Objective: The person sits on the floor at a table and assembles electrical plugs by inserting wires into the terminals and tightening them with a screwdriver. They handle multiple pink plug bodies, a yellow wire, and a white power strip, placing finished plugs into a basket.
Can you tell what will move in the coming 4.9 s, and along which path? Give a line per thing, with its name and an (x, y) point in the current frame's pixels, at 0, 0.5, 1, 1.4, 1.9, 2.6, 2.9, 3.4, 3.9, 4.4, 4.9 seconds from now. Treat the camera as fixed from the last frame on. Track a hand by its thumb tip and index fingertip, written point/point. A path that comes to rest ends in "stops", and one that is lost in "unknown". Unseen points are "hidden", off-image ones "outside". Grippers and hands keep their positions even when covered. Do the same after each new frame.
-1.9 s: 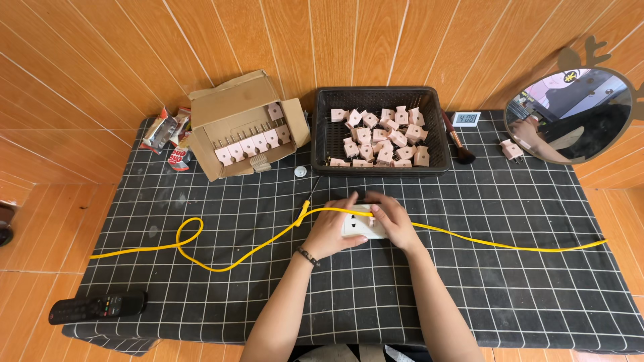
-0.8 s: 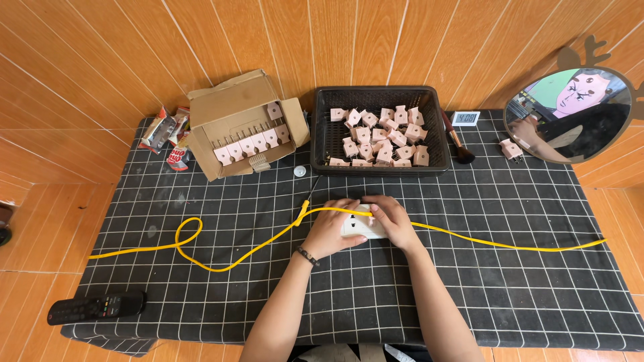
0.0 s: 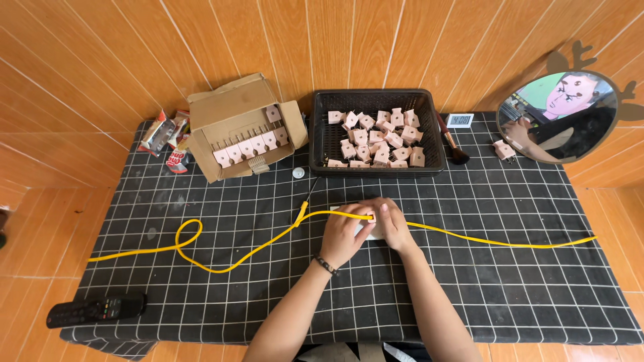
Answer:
white power strip: (362, 224) (412, 211) (468, 209) stops
yellow wire: (216, 271) (202, 290) (211, 275) (211, 269) (212, 260) (229, 265) (230, 266) (231, 266) (231, 267) stops
yellow-handled screwdriver: (302, 212) (302, 212) (302, 212) (302, 212) (302, 209) (306, 208) (325, 209) (334, 213) stops
pink plug shell half: (371, 216) (341, 194) (368, 197) (374, 204) (370, 199) (378, 199) (379, 201) (379, 202) stops
left hand: (375, 222)/(375, 206) (341, 206)/(335, 189) (345, 206)/(361, 201) (367, 218)/(378, 236) (312, 204)/(309, 200) (305, 213)/(307, 203) (333, 211)/(332, 203) (339, 217)/(342, 208) (335, 215)/(341, 209) (333, 212)/(335, 196) (328, 203)/(334, 203)
right hand: (383, 200)/(360, 201) (424, 196)/(426, 201) (401, 195)/(395, 207) (382, 188)/(368, 183) (371, 198)/(371, 185) (386, 195)/(372, 179) (388, 196)/(372, 181) (387, 198)/(374, 182) (382, 198)/(378, 184) (376, 198)/(377, 185) (373, 199)/(374, 185)

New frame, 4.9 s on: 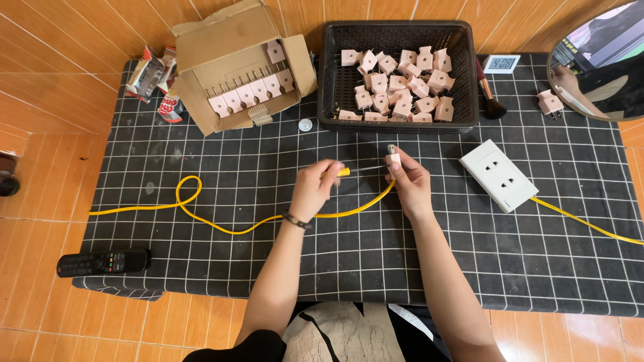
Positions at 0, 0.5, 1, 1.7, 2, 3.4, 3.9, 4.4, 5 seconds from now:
yellow-handled screwdriver: (341, 172) (337, 172) (337, 173) (337, 173) (337, 172) (336, 173) (337, 175) (340, 178) (340, 188)
pink plug shell half: (390, 164) (389, 163) (391, 164) (390, 165) (391, 164) (391, 166) (391, 166) (391, 167) (377, 170)
left hand: (339, 164)/(345, 164) (339, 167)/(341, 155) (343, 178)/(346, 153) (343, 175)/(344, 151) (347, 174)/(345, 152) (346, 174)/(343, 161) (343, 165)/(343, 169) (347, 170)/(346, 169) (355, 181)/(356, 176)
right hand: (390, 160)/(392, 144) (389, 159)/(390, 143) (392, 158)/(392, 143) (392, 159)/(391, 144) (391, 159)/(391, 144) (389, 161)/(391, 144) (401, 154)/(393, 144) (394, 156)/(394, 147) (377, 167)/(382, 151)

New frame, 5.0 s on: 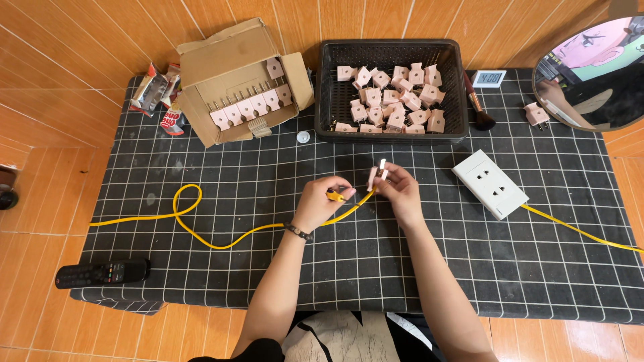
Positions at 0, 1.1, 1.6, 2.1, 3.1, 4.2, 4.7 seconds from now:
yellow-handled screwdriver: (337, 196) (352, 209) (344, 204) (342, 202) (346, 204) (328, 184) (329, 183)
pink plug shell half: (372, 178) (318, 166) stops
pink plug shell half: (384, 175) (386, 173) (399, 171) (321, 177) stops
metal plug prong: hidden hidden (365, 152) (360, 150) (369, 155) (382, 176) (381, 177)
metal plug prong: hidden hidden (372, 153) (366, 151) (375, 156) (380, 163) (380, 164)
left hand: (352, 189)/(352, 185) (357, 211)/(357, 202) (355, 195)/(350, 191) (352, 191)/(346, 186) (355, 201)/(350, 192) (336, 186)/(337, 176) (334, 186)/(337, 176)
right hand: (373, 176)/(378, 160) (375, 174)/(378, 157) (385, 167)/(398, 157) (370, 184)/(371, 159) (395, 173)/(395, 170) (392, 167)/(390, 165) (388, 170)/(386, 166)

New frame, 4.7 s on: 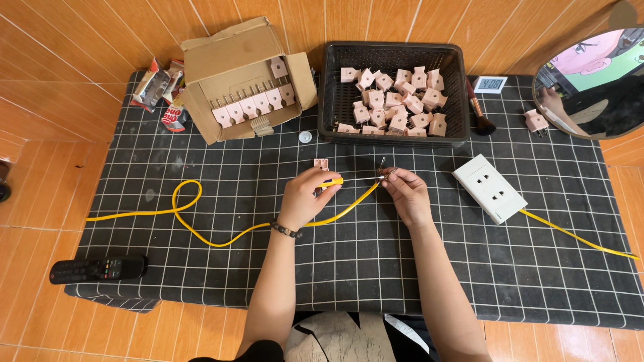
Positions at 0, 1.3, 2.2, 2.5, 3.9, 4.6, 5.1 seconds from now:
yellow-handled screwdriver: (332, 182) (333, 185) (330, 180) (357, 203) stops
left hand: (337, 185)/(341, 175) (337, 176)/(337, 177) (332, 173)/(330, 179) (362, 208)/(364, 195) (357, 204)/(357, 193) stops
right hand: (391, 171)/(389, 167) (378, 178)/(380, 174) (386, 171)/(386, 169) (386, 173)/(386, 170) (377, 180)/(379, 178) (388, 177)/(374, 173) (377, 180)/(372, 176)

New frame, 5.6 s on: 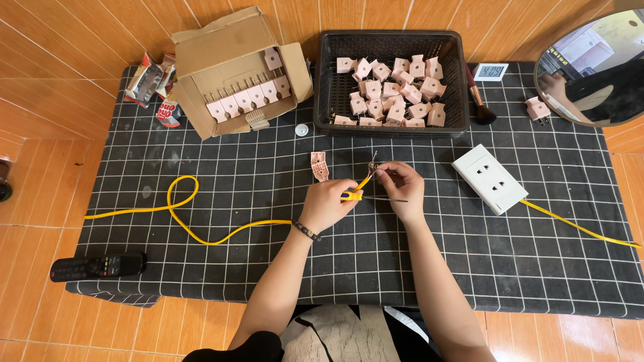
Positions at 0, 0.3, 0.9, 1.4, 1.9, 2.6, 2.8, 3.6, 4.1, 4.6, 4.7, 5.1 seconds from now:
yellow-handled screwdriver: (352, 195) (347, 191) (338, 183) (349, 193) (347, 189) (325, 182) (325, 182) (323, 179) (328, 179) (328, 176) (325, 180) (338, 187)
metal plug prong: (376, 171) (373, 168) (357, 161) hidden hidden (372, 179) stops
metal plug prong: (374, 158) (368, 156) (352, 153) (373, 164) (379, 174) (383, 170) stops
left hand: (358, 198)/(358, 188) (354, 192)/(354, 182) (344, 185)/(340, 173) (354, 194)/(354, 185) (357, 193)/(356, 177) (333, 181)/(336, 175) (333, 182)/(336, 176) (330, 180)/(333, 170) (331, 167)/(333, 172) (333, 179)/(337, 163) (334, 171)/(337, 169) (351, 190)/(345, 185)
right hand: (375, 168)/(378, 165) (376, 171)/(377, 168) (389, 165)/(394, 157) (382, 167)/(377, 161) stops

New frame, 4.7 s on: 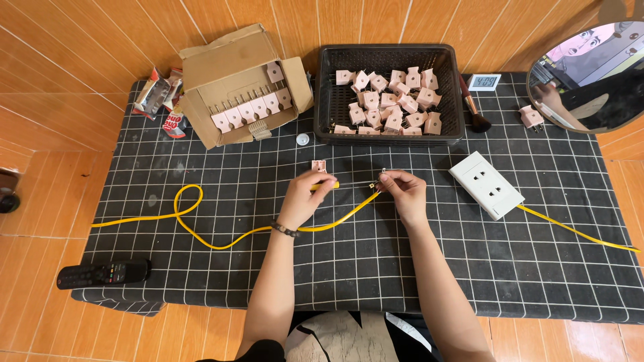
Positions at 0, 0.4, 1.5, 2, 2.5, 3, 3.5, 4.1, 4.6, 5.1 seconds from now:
yellow-handled screwdriver: (326, 186) (338, 193) (356, 199) (367, 218) (351, 200) (327, 181) (324, 183) (331, 185) (339, 189) (342, 191)
pink plug shell half: (320, 177) (320, 177) (320, 177) (320, 177) (320, 177) (322, 176) (323, 176) (347, 183) (368, 187) (370, 190)
metal plug prong: (371, 185) (371, 185) (371, 185) (371, 185) (365, 190) (342, 176) (335, 182) hidden hidden hidden
metal plug prong: (382, 175) (382, 177) (374, 185) (396, 172) hidden hidden hidden hidden hidden hidden
left hand: (334, 178)/(337, 176) (351, 196)/(345, 191) (366, 200)/(366, 190) (375, 222)/(374, 212) (355, 194)/(365, 185) (331, 179)/(331, 174) (326, 184)/(324, 177) (343, 184)/(341, 177) (353, 185)/(353, 182) (353, 187)/(355, 183)
right hand: (380, 173)/(380, 171) (381, 171)/(379, 168) (373, 181)/(372, 180) (398, 163)/(395, 163) (365, 188)/(363, 186) (374, 180)/(366, 177) (373, 181)/(365, 178) (363, 192)/(362, 174) (363, 185)/(359, 179) (362, 190)/(357, 187)

